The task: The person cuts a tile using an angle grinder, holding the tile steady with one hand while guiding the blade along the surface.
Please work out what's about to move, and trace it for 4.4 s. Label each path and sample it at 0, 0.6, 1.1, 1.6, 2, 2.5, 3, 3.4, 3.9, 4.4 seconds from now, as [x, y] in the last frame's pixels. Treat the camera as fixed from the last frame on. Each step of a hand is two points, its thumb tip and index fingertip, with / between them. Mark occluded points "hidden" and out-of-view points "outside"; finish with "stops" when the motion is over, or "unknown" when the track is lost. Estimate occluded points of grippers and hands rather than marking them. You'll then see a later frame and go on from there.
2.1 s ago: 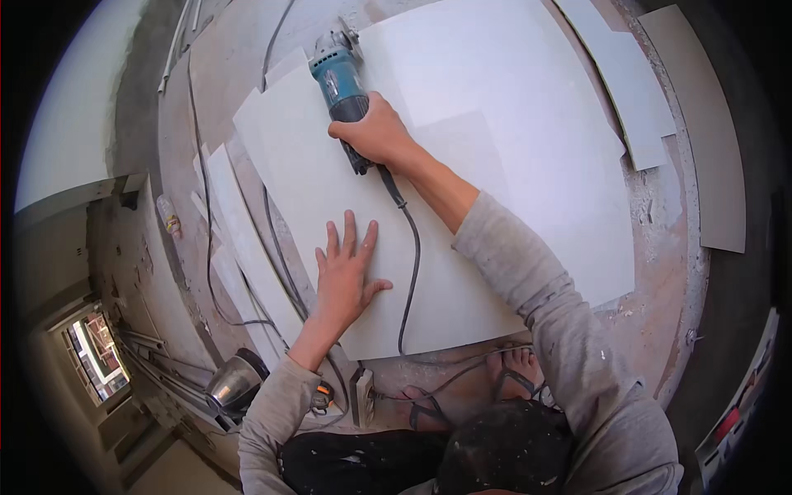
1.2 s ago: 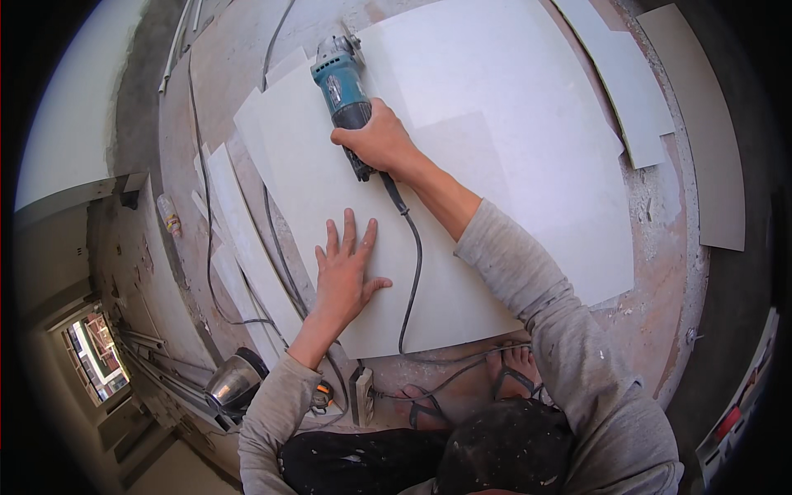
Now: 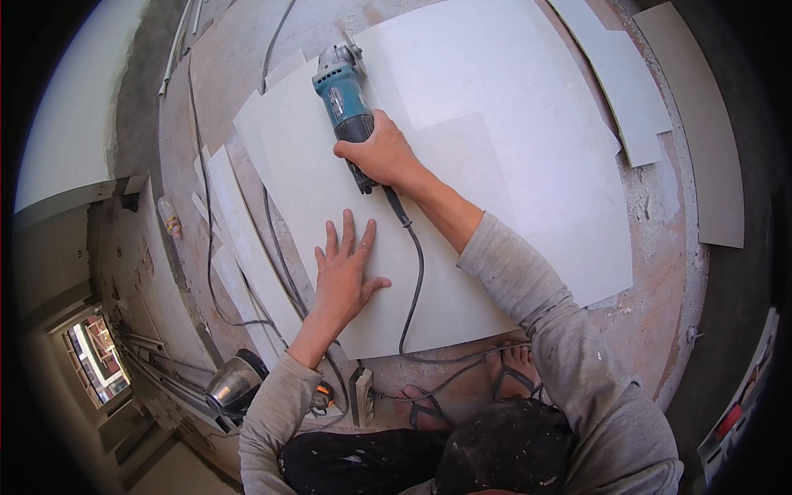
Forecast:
teal angle grinder: [345, 105] [347, 109] [349, 116] [351, 122] [354, 126] [357, 133] [358, 138] [351, 122] [341, 95] [335, 77]

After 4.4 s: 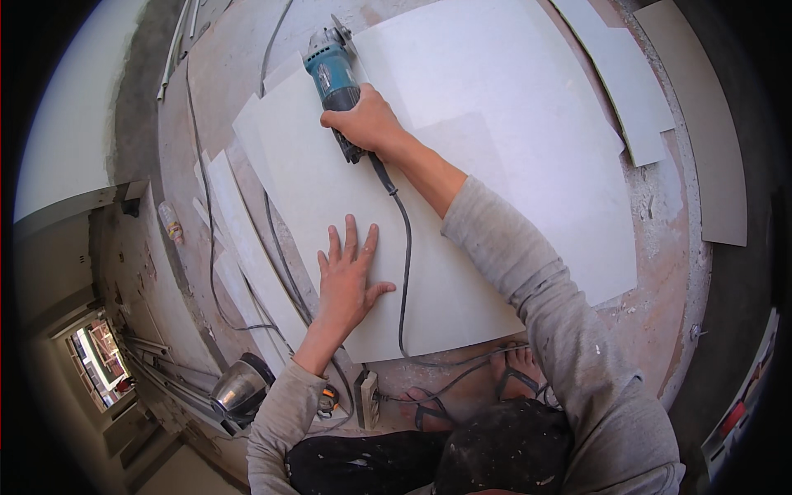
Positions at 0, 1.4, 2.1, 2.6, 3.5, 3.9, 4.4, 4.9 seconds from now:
teal angle grinder: [334, 79] [334, 71] [337, 82] [335, 75] [338, 89] [336, 81] [341, 94] [342, 94]
right hand: [326, 121]/[356, 104] [322, 110]/[352, 98] [326, 126]/[355, 110] [323, 115]/[350, 105] [328, 132]/[357, 118] [324, 120]/[351, 111] [333, 136]/[359, 121] [333, 136]/[358, 123]

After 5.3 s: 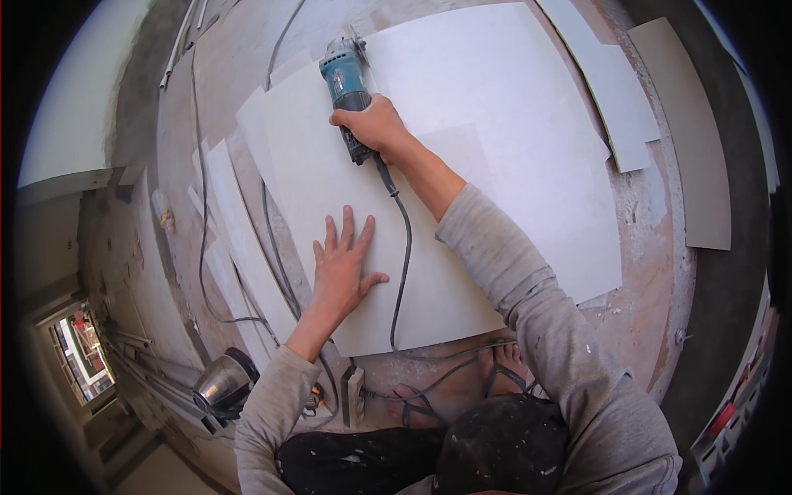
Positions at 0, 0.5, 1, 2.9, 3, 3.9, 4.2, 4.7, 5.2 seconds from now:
teal angle grinder: [346, 85] [351, 99] [352, 110] [361, 134] [362, 134] [365, 146] [366, 150] [369, 156] [370, 165]
right hand: [334, 119]/[358, 114] [340, 138]/[363, 127] [343, 151]/[367, 138] [353, 179]/[376, 160] [354, 180]/[376, 160] [357, 190]/[378, 170] [358, 195]/[379, 174] [360, 202]/[382, 181] [363, 211]/[385, 184]

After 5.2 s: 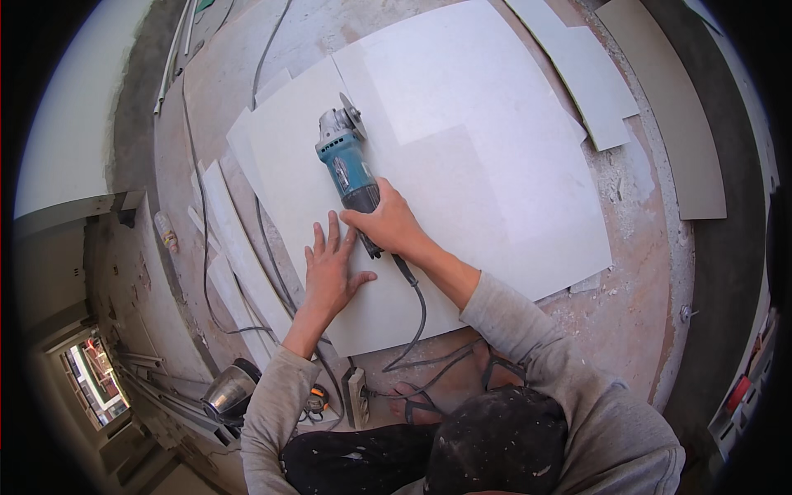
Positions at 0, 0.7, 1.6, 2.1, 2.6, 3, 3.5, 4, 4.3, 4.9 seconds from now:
teal angle grinder: [350, 172] [346, 159] [322, 96] [326, 108] [327, 113] [325, 110] [332, 126] [329, 116] [336, 135] [331, 119]
right hand: [347, 215]/[367, 189] [342, 201]/[361, 178] [311, 129]/[336, 123] [317, 145]/[340, 134] [319, 150]/[344, 138] [316, 144]/[341, 135] [325, 163]/[350, 149] [319, 152]/[340, 143] [329, 173]/[349, 158] [321, 152]/[343, 145]

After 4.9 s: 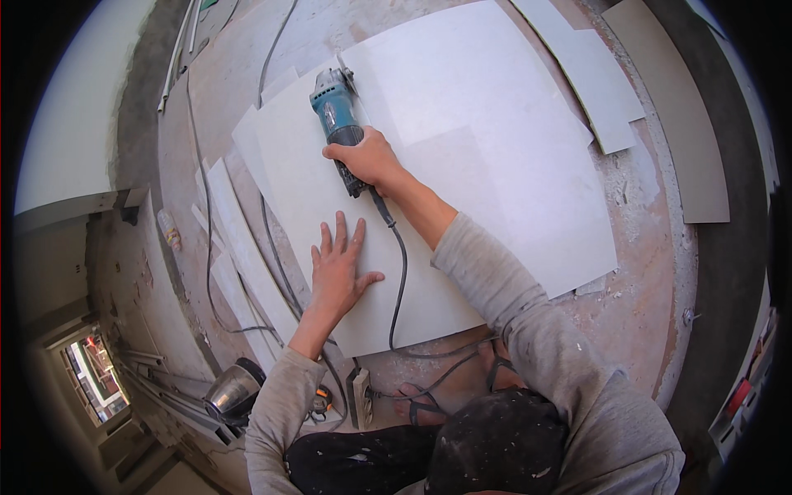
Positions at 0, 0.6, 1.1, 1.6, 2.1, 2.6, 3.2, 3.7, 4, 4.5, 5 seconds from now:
teal angle grinder: [338, 118] [343, 133] [341, 126] [348, 150] [342, 133] [346, 145] [351, 158] [355, 168] [356, 169] stops
right hand: [328, 151]/[350, 144] [335, 171]/[358, 158] [331, 164]/[354, 154] [341, 189]/[367, 173] [333, 170]/[356, 160] [338, 185]/[362, 172] [343, 200]/[370, 179] [349, 209]/[372, 189] [351, 211]/[375, 190] stops

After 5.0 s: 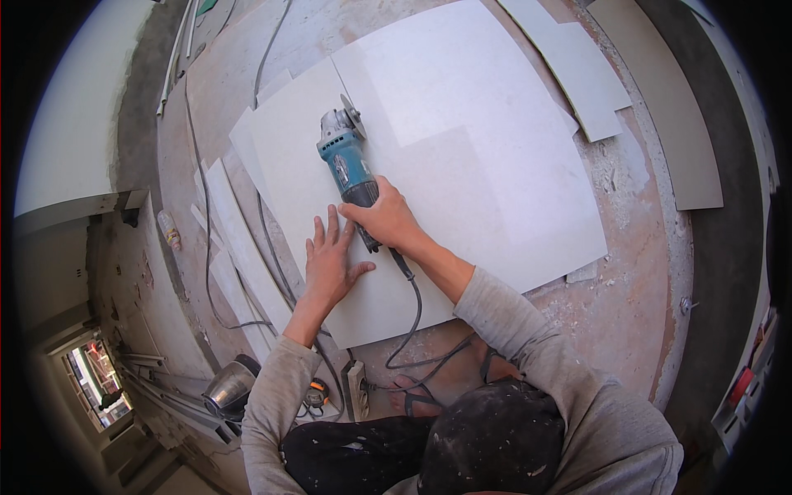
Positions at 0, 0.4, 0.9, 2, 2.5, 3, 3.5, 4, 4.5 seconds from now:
teal angle grinder: [350, 170] [352, 173] [353, 180] [360, 193] [357, 190] [341, 150] [335, 133] [344, 153] [339, 141]
right hand: [345, 209]/[368, 189] [343, 212]/[368, 195] [348, 220]/[371, 196] [354, 234]/[377, 208] [352, 229]/[374, 205] [334, 187]/[358, 172] [326, 169]/[349, 159] [337, 190]/[360, 173] [333, 177]/[354, 167]

